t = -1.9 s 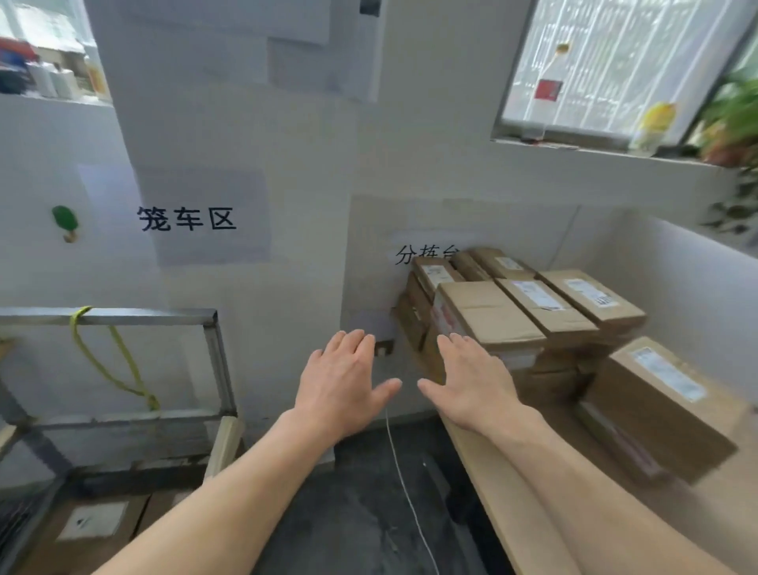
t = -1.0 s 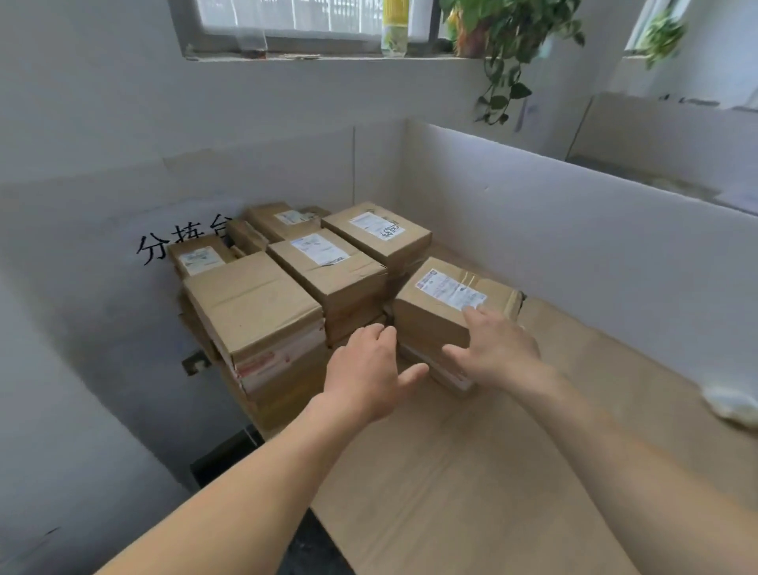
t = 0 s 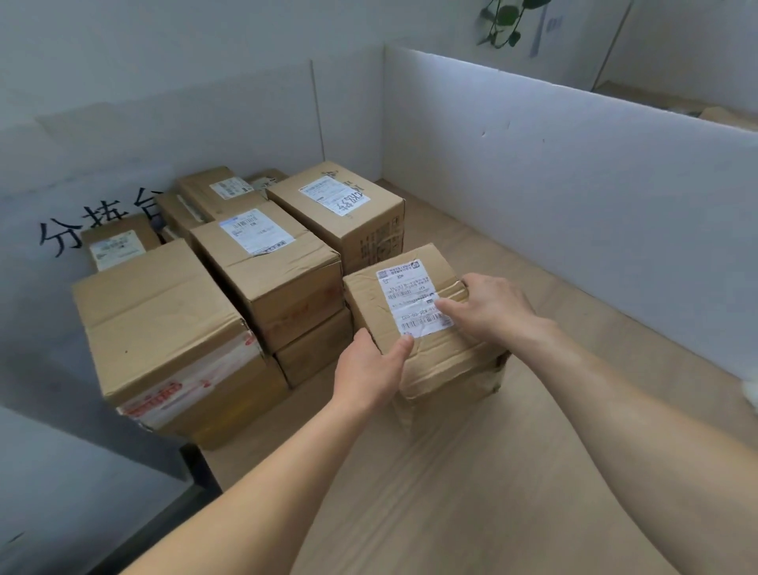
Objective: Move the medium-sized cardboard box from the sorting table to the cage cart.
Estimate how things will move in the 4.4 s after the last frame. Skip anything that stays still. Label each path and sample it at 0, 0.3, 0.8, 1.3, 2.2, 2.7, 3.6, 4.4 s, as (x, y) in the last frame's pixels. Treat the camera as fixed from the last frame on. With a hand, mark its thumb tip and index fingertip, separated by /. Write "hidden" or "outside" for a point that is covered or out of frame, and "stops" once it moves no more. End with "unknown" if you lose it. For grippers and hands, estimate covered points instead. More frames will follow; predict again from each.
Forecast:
medium cardboard box with white shipping label: (420, 322) (395, 365) (312, 542) (293, 570) outside outside outside outside
left hand: (408, 334)/(392, 333) (377, 383)/(353, 372) outside/(239, 574) outside outside unknown
right hand: (436, 298)/(458, 294) (411, 351)/(439, 335) (314, 563)/(352, 527) outside/(330, 501) outside outside outside outside

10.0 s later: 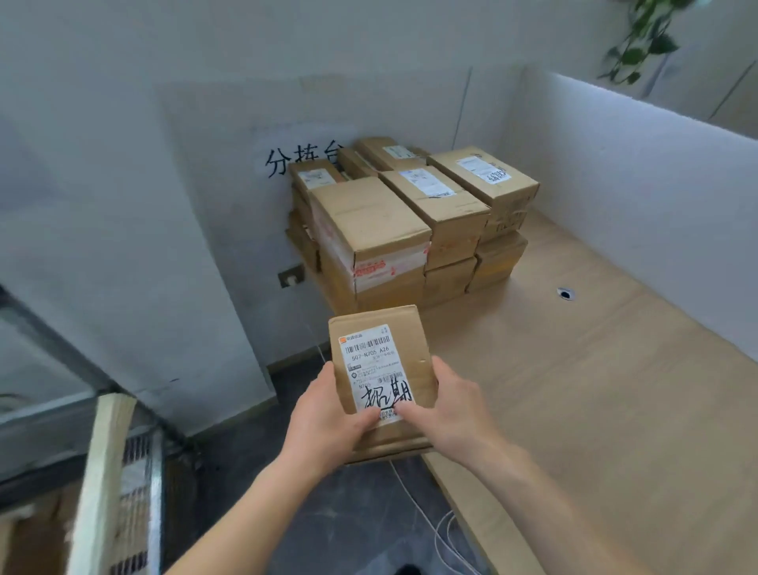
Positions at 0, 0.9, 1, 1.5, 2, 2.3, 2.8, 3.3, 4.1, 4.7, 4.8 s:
small cardboard box with handwriting on its label: (381, 377) outside outside outside outside outside outside outside outside outside outside
left hand: (377, 409)/(358, 371) outside outside outside outside outside outside outside outside outside outside
right hand: (397, 403)/(414, 379) (26, 492)/(32, 455) (17, 482)/(18, 447) outside outside outside outside outside outside outside outside

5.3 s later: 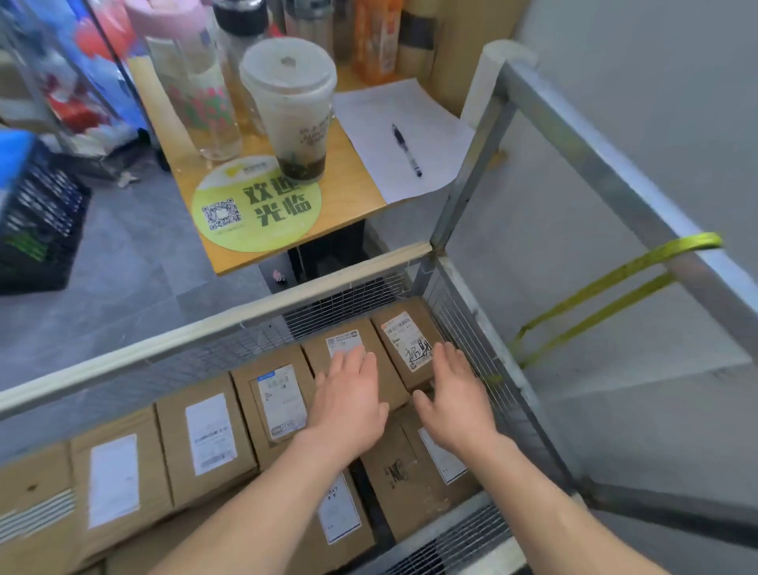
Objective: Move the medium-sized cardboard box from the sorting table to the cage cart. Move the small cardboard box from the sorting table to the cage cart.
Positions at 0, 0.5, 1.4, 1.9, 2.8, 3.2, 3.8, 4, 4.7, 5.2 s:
left hand: (386, 396)/(371, 346) (437, 464)/(407, 351) unknown
right hand: (418, 385)/(441, 338) (503, 485)/(543, 388) unknown

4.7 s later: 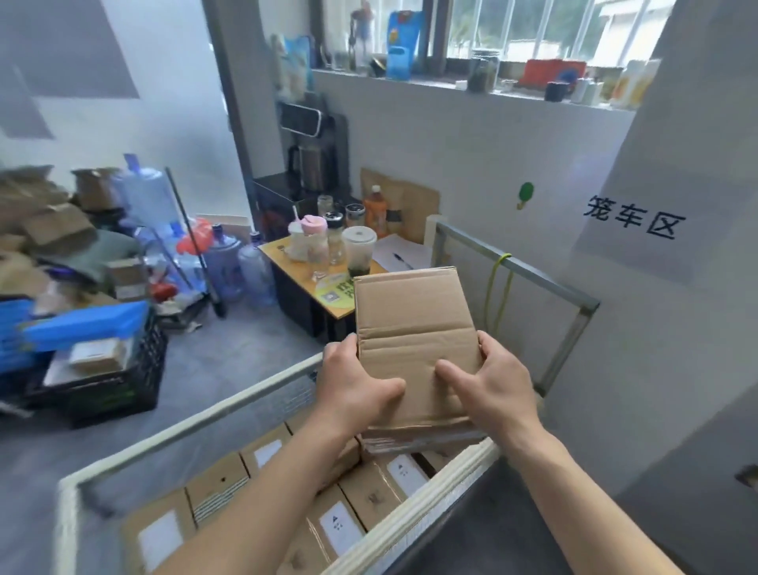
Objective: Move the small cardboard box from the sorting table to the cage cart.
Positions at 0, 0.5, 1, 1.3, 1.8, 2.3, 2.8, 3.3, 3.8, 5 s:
plain-topped cardboard box with red and white tape: (415, 352) (354, 357) (327, 366) (237, 401) (31, 489) (98, 540) outside outside outside outside
left hand: (403, 382)/(376, 347) (344, 389)/(293, 356) (319, 398)/(258, 372) (247, 429)/(194, 408) (73, 522)/(45, 490) outside/(78, 557) outside outside outside outside
right hand: (438, 365)/(456, 355) (367, 359)/(384, 329) (339, 365)/(352, 327) (270, 393)/(287, 354) (115, 474)/(157, 426) (153, 540)/(178, 501) outside outside outside outside

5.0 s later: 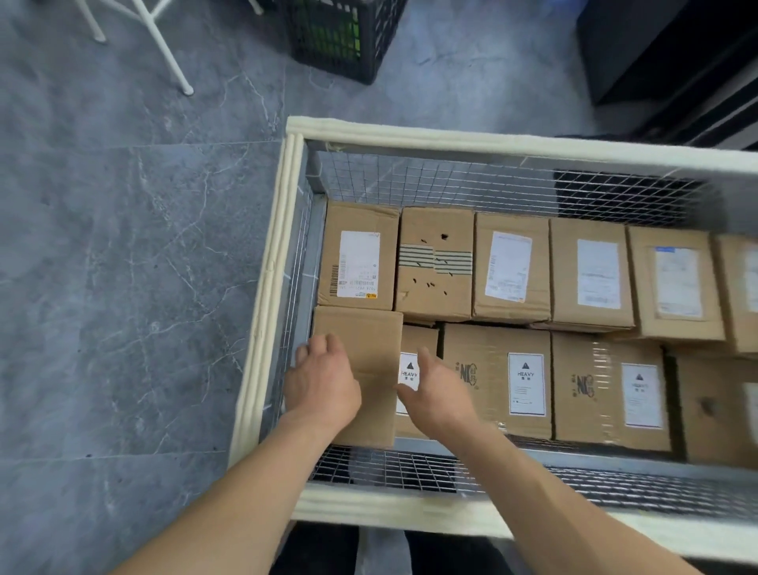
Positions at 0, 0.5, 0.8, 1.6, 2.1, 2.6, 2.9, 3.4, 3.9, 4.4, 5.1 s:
plain-topped cardboard box with red and white tape: (354, 373) (368, 496) hidden hidden hidden hidden hidden hidden hidden hidden hidden
left hand: (352, 374)/(333, 337) (607, 418)/(599, 319) unknown
right hand: (403, 382)/(416, 373) (653, 450)/(705, 411) unknown

